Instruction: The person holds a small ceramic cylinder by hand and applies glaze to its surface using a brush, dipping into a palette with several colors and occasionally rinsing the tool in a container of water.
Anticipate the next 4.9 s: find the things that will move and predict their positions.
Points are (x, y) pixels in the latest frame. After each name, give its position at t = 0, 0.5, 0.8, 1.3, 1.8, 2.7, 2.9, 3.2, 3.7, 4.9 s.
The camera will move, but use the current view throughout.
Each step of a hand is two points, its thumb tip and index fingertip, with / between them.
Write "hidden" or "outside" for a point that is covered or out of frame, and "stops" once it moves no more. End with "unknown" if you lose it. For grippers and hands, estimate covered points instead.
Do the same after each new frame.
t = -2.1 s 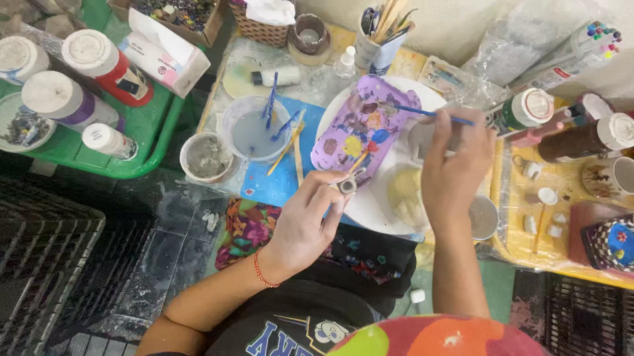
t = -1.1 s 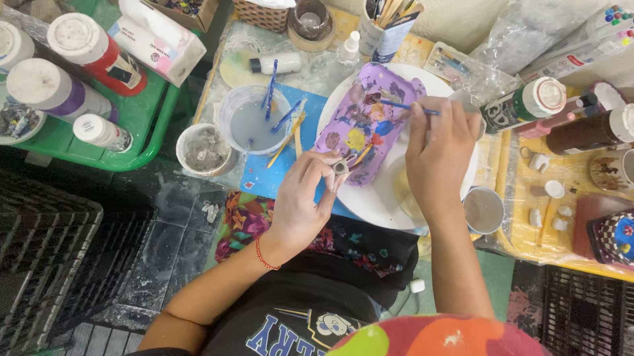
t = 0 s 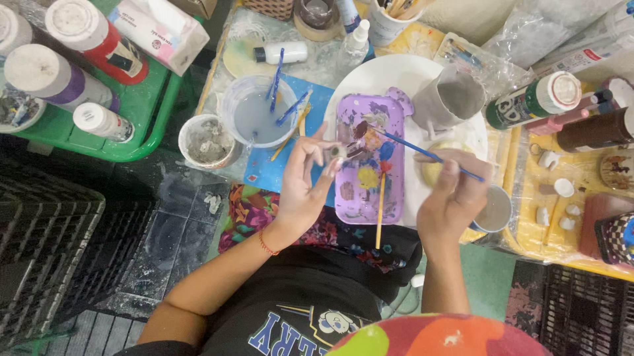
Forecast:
small ceramic cylinder with brown prongs: (342, 152) (358, 182) (344, 165) (349, 160) (352, 168) (370, 219) stops
long blue paintbrush: (426, 152) (444, 181) (428, 175) (425, 183) (421, 186) (475, 270) (470, 276) (474, 281) (466, 279) (465, 274)
purple paint palette: (369, 159) (389, 172) (384, 168) stops
left hand: (343, 158)/(324, 158) (354, 194)/(340, 184) (341, 180)/(327, 164) (343, 174)/(324, 158) (343, 182)/(322, 166) (360, 231)/(345, 201) stops
right hand: (452, 160)/(447, 160) (478, 197)/(475, 194) (451, 187)/(451, 181) (441, 189)/(443, 190) (442, 196)/(440, 198) (536, 291)/(522, 278) (527, 297)/(513, 282) (539, 300)/(519, 288) (521, 301)/(511, 285) (527, 298)/(530, 277)

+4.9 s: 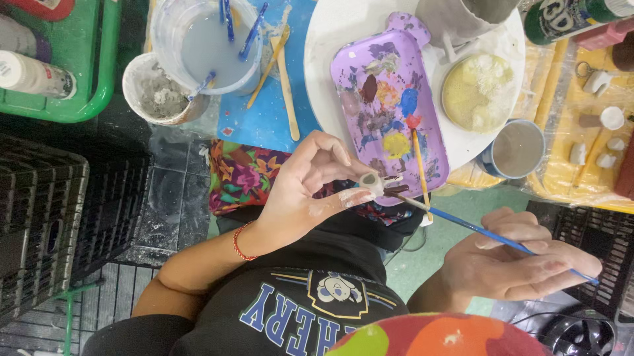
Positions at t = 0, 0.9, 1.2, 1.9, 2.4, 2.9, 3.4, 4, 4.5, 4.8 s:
small ceramic cylinder with brown prongs: (374, 183) (378, 185) (372, 180) (369, 175) (375, 182) (375, 188) (377, 188) (372, 189) (357, 164) (356, 156)
long blue paintbrush: (490, 235) (498, 246) (513, 250) (499, 253) (505, 267) (503, 261) (490, 264) (514, 266) (484, 158) (446, 122)
left hand: (362, 198)/(344, 164) (362, 197)/(346, 168) (356, 178)/(355, 163) (350, 170)/(354, 162) (352, 179)/(358, 166) (350, 184)/(360, 174) (352, 189)/(360, 174) (353, 193)/(352, 170) (353, 177)/(328, 163) (351, 169)/(333, 157)
right hand: (567, 266)/(573, 240) (575, 280)/(595, 256) (578, 287)/(583, 256) (564, 293)/(558, 264) (565, 320)/(554, 274) (555, 309)/(549, 266) (519, 268)/(555, 294) (576, 313)/(569, 274) (531, 176)/(524, 175) (475, 135)/(474, 137)

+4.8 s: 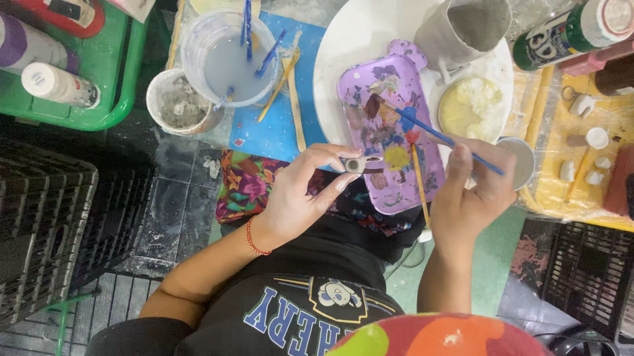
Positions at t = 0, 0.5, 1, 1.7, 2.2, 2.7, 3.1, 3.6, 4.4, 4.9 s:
small ceramic cylinder with brown prongs: (358, 165) (368, 166) (447, 179) (374, 168) (369, 169) (364, 165) (362, 162) (365, 172) (370, 191) (374, 196)
long blue paintbrush: (439, 135) (489, 181) (555, 209) (469, 168) (431, 159) (436, 161) (435, 153) (507, 200) (484, 234) (492, 236)
left hand: (352, 177)/(336, 165) (361, 177)/(348, 164) (430, 189)/(429, 179) (364, 181)/(356, 173) (359, 182)/(351, 173) (355, 178)/(347, 172) (352, 176)/(345, 169) (357, 185)/(344, 179) (363, 204)/(344, 196) (365, 206)/(345, 200)
right hand: (466, 147)/(465, 149) (528, 190)/(520, 189) (586, 223)/(567, 223) (501, 187)/(502, 184) (446, 162)/(451, 164) (454, 161)/(456, 167) (457, 157)/(461, 163) (565, 218)/(552, 206) (537, 255)/(525, 241) (551, 261)/(592, 247)

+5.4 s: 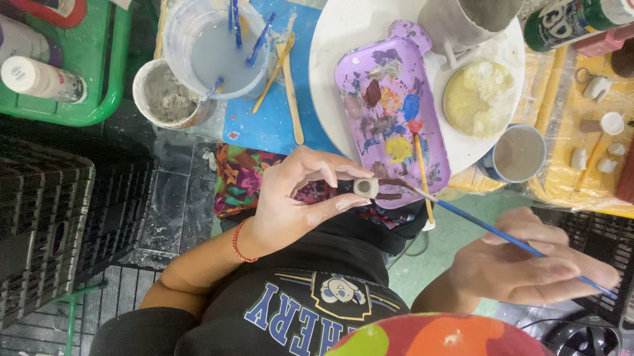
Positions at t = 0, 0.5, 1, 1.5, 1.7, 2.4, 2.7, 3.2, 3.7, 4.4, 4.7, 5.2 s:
small ceramic cylinder with brown prongs: (369, 188) (371, 189) (371, 191) (370, 193) (372, 193) (371, 190) (369, 193) (371, 193) (355, 161) (352, 157) (355, 163) (375, 190)
long blue paintbrush: (507, 238) (516, 236) (523, 235) (511, 232) (516, 245) (513, 249) (514, 235) (520, 233) (452, 150) (441, 139) (437, 137) (516, 237)
left hand: (357, 199)/(330, 179) (357, 200)/(329, 175) (357, 201)/(329, 176) (357, 206)/(329, 179) (358, 204)/(329, 179) (358, 202)/(330, 177) (355, 204)/(327, 179) (358, 204)/(331, 179) (348, 174)/(324, 167) (343, 171)/(322, 163) (345, 176)/(324, 175) (346, 222)/(333, 219)
right hand: (566, 268)/(595, 245) (569, 253)/(617, 239) (591, 270)/outside (573, 246)/(551, 231) (587, 274)/(576, 251) (585, 286)/(618, 260) (574, 259)/(598, 237) (591, 259)/(566, 242) (479, 155)/(482, 155) (455, 140)/(463, 144) (458, 139)/(465, 146) (564, 244)/(621, 265)

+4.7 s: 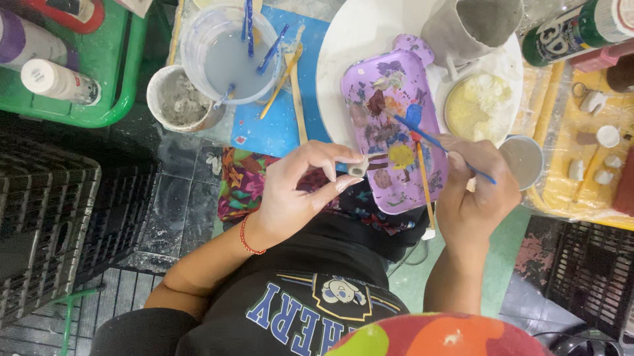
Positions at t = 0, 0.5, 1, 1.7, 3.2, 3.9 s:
small ceramic cylinder with brown prongs: (360, 167) (380, 193) (378, 204) (381, 208) (372, 211) (373, 193)
long blue paintbrush: (439, 144) (513, 243) (513, 239) (516, 237) (503, 248) (512, 261)
left hand: (350, 180)/(330, 178) (351, 224)/(340, 220) (349, 239)/(340, 230) (349, 240)/(340, 233) (353, 222)/(330, 192) (356, 190)/(343, 177)
right hand: (459, 146)/(465, 154) (559, 250)/(614, 270) (604, 272)/(576, 246) (607, 267)/(568, 248) (572, 273)/(618, 258) (590, 303)/(562, 260)

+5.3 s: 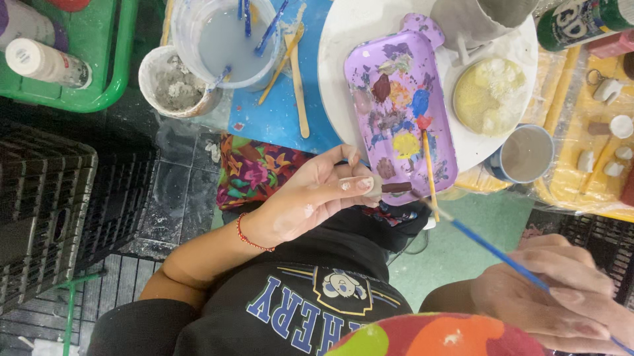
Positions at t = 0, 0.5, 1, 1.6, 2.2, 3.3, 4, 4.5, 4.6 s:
long blue paintbrush: (521, 270) (510, 266) (516, 261) (524, 254) (517, 246) (495, 267) (476, 260) (483, 262) (493, 261)
left hand: (359, 184)/(353, 169) (358, 178)/(361, 173) (359, 182)/(361, 174) (358, 185)/(364, 177) (360, 179)/(367, 177) (356, 177)/(365, 170) stops
right hand: (566, 279)/(605, 303) (545, 271)/(565, 250) (585, 319)/(551, 262) (584, 287)/(570, 253) (586, 283)/(627, 267) (519, 301)/(579, 298) (519, 291)/(549, 285) (522, 307)/(547, 275) (528, 307)/(561, 285)

